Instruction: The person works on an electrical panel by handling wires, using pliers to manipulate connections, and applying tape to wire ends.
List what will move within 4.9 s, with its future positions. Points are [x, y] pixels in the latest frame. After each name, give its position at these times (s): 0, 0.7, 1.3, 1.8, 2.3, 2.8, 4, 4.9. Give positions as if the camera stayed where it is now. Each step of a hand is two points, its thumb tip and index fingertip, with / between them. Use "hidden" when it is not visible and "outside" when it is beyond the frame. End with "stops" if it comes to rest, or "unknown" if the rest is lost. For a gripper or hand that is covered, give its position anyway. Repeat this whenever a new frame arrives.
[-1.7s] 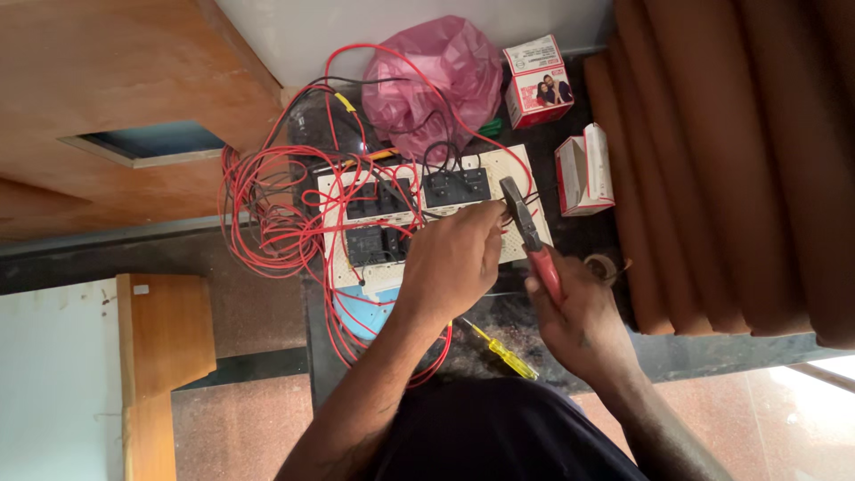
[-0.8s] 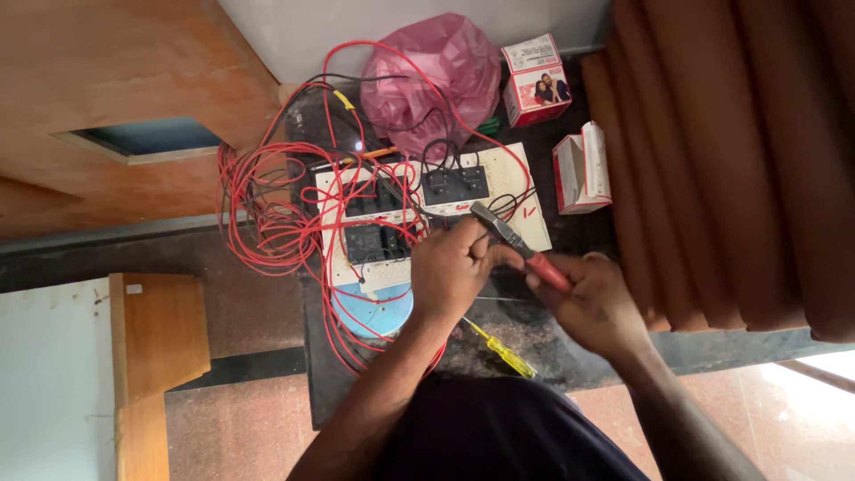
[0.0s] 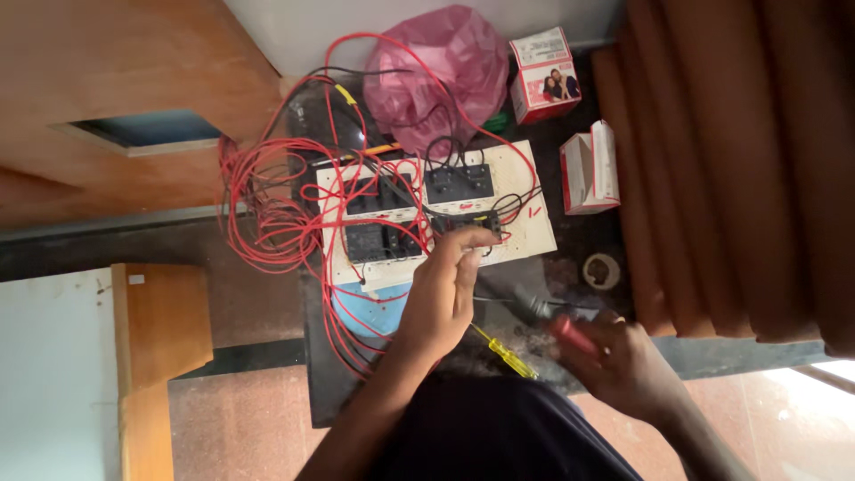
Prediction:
red-handled pliers: [554, 322] [514, 303] stops
yellow tester screwdriver: [505, 354] [505, 354] [505, 354] [505, 354] [505, 354] [505, 354] [541, 257] [512, 245]
long black wire: [489, 242] [488, 257] [490, 267] [503, 280] [503, 281] [505, 282] [476, 254] [469, 256]
left hand: [480, 251]/[487, 235] [496, 268]/[481, 260] [487, 258]/[480, 262] [485, 251]/[475, 261] stops
right hand: [554, 355]/[555, 323] [522, 340]/[536, 295] [496, 275]/[492, 251] [494, 285]/[492, 251] [496, 288]/[489, 257] [495, 287]/[491, 261] [532, 258]/[543, 244] [506, 251]/[528, 242]

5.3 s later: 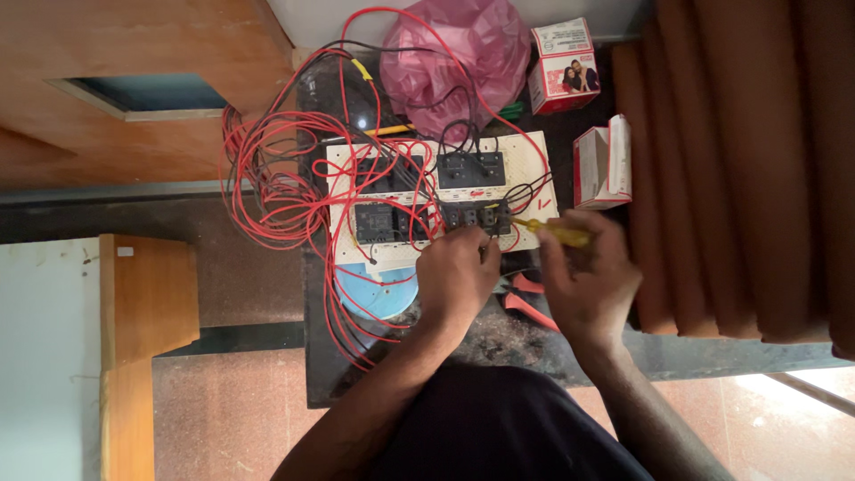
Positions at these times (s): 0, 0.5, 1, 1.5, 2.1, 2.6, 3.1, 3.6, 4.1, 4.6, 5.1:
red-handled pliers: [514, 291] [514, 291] [514, 291] [514, 291] [527, 291] [534, 313] [584, 296] [587, 287] [576, 277] [578, 286] [573, 287]
yellow tester screwdriver: [552, 231] [631, 231] [529, 298] [480, 319] [503, 315] stops
long black wire: [489, 242] [474, 271] [505, 238] hidden hidden [578, 260] stops
short black wire: hidden hidden hidden hidden [560, 140] [559, 151] [579, 157] [569, 234] [556, 236] [544, 253] [530, 255]
left hand: [497, 241]/[482, 252] [486, 309]/[485, 297] [503, 247]/[490, 241] [547, 131]/[561, 75] [563, 163]/[550, 166] [561, 189]/[562, 188] [582, 148]/[580, 137] [565, 240]/[567, 230] [552, 243]/[556, 238] [570, 300]/[537, 271] [546, 264]/[514, 269]
right hand: [545, 234]/[571, 215] [634, 226]/[678, 207] [506, 313]/[511, 260] [474, 334]/[457, 298] [538, 321]/[542, 271] [541, 335]/[544, 317] [592, 359]/[567, 305] [580, 320]/[564, 296] [568, 311]/[560, 297] [577, 310]/[580, 288] [564, 310]/[567, 297]

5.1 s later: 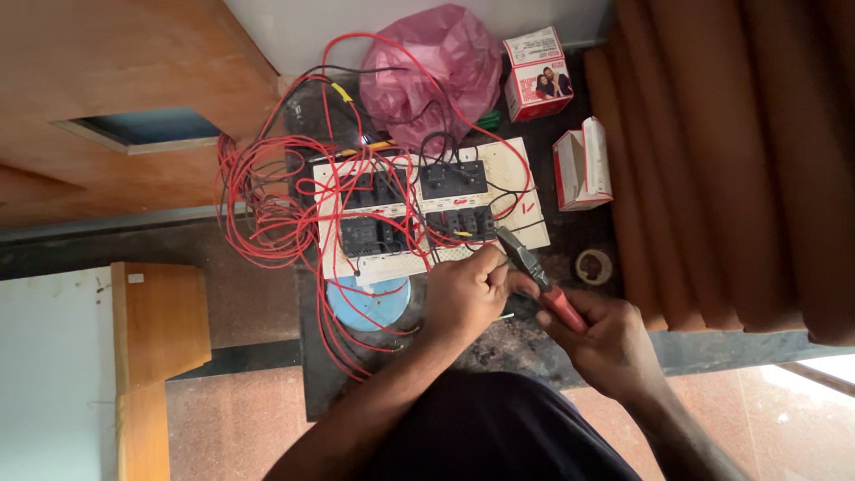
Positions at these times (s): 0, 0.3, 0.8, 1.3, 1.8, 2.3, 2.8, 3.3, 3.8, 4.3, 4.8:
red-handled pliers: [549, 293] [544, 293] [549, 299] [516, 281] [559, 274] stops
short black wire: [502, 263] [494, 262] [452, 240] [481, 255] [475, 253] [469, 256] stops
left hand: [520, 272]/[488, 278] [506, 262]/[478, 278] [457, 255]/[470, 250] [484, 265]/[472, 267] [477, 264]/[478, 249] [471, 265]/[471, 256] stops
right hand: [540, 316]/[544, 302] [528, 316]/[533, 316] [553, 315]/[551, 289] [520, 297]/[521, 273] [482, 260]/[480, 249] [477, 262]/[474, 252] stops

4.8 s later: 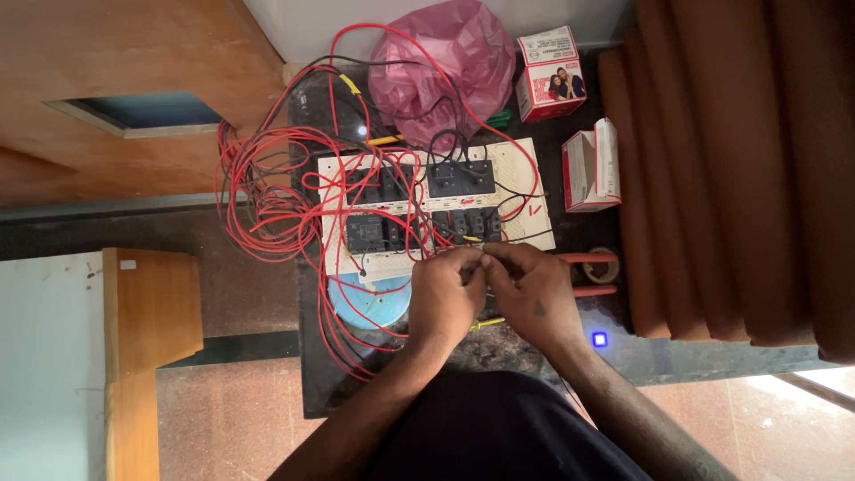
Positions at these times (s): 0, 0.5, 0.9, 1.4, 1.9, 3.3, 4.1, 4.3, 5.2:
short black wire: [480, 251] [479, 250] [480, 250] [481, 249] [482, 249] [505, 241] [492, 244] [493, 244] [502, 248]
left hand: [487, 258]/[485, 257] [485, 259]/[486, 255] [485, 260]/[486, 255] [484, 260]/[486, 255] [484, 260]/[485, 253] [497, 254]/[500, 237] [467, 266]/[476, 244] [467, 266]/[476, 247] [495, 255]/[498, 235]
right hand: [488, 260]/[486, 251] [487, 259]/[486, 248] [488, 259]/[486, 248] [488, 259]/[486, 246] [488, 260]/[486, 245] [512, 242]/[511, 227] [528, 248]/[527, 229] [521, 246]/[522, 222] [520, 261]/[512, 246]

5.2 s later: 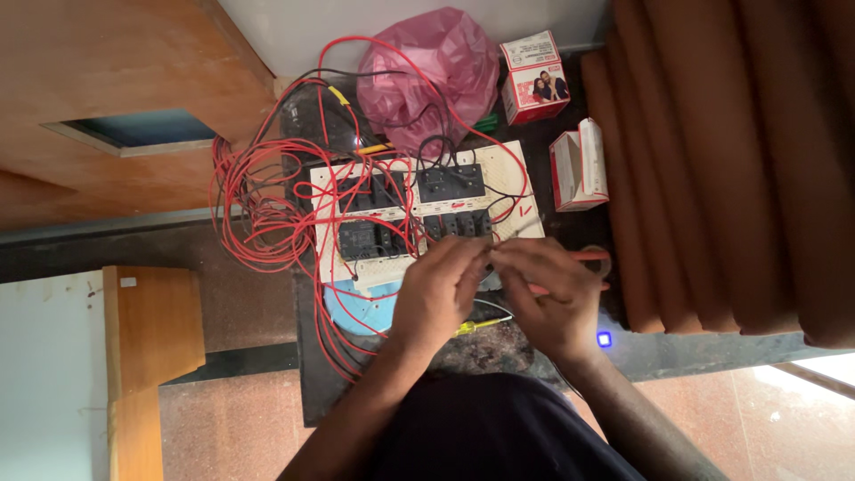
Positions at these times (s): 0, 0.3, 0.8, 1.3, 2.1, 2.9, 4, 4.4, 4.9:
red-handled pliers: [534, 281] [534, 281] [519, 269] [516, 278] [545, 283] [540, 281] [574, 282] [577, 282] [582, 281]
short black wire: [490, 250] [456, 262] [419, 252] [393, 245] [489, 236] [500, 250] [458, 231] [483, 243] [486, 246]
left hand: [483, 257]/[485, 238] [408, 220]/[415, 198] [357, 213]/[360, 192] [302, 215]/[322, 198] [492, 247]/[495, 243] [522, 272]/[501, 267] [464, 247]/[470, 240] [490, 253]/[475, 236] [496, 247]/[479, 267]
right hand: [508, 263]/[499, 248] [501, 308]/[495, 286] [550, 291]/[548, 243] [557, 308]/[549, 264] [530, 319]/[518, 309] [531, 306]/[541, 292] [565, 307]/[560, 308] [565, 310]/[563, 299] [562, 306]/[559, 295]

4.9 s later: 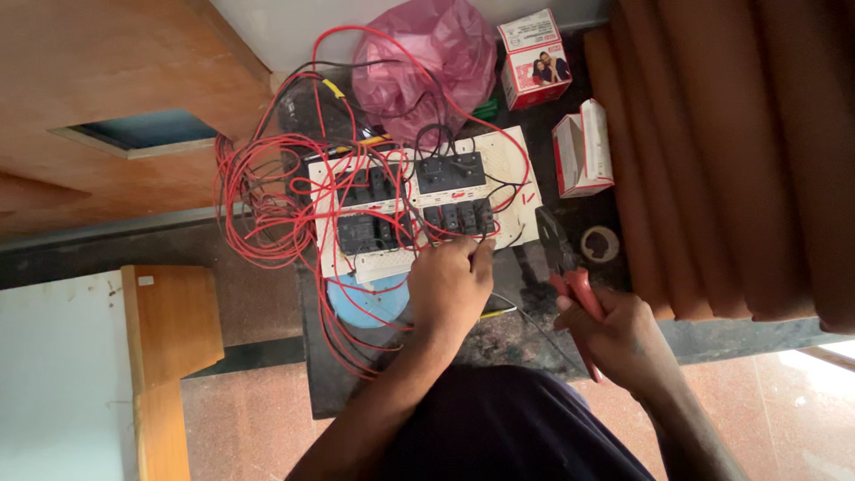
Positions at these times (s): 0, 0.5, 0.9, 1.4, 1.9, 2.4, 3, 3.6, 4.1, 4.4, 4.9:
red-handled pliers: [569, 278] [563, 280] [566, 278] [567, 280] [569, 280] [571, 277] [572, 277] [542, 295] [501, 270] [491, 276] [490, 275]
short black wire: [481, 242] [474, 240] [474, 240] [473, 239] [474, 237] [474, 236] [473, 235] [444, 260] stops
left hand: [491, 242]/[475, 263] [484, 237]/[474, 253] [482, 239]/[473, 255] [484, 236]/[472, 256] [484, 237]/[472, 254] [484, 234]/[473, 252] [484, 234]/[472, 256] [467, 241]/[472, 179] [400, 322]/[399, 315] [344, 343]/[340, 343] [331, 303]/[313, 311]
right hand: [560, 300]/[557, 289] [553, 307]/[559, 309] [555, 305]/[556, 295] [557, 308]/[560, 299] [558, 310]/[561, 306] [562, 309]/[563, 294] [563, 305]/[571, 311] [549, 300]/[550, 293] [538, 292]/[514, 253] [501, 293]/[492, 261] [373, 334]/[392, 334]

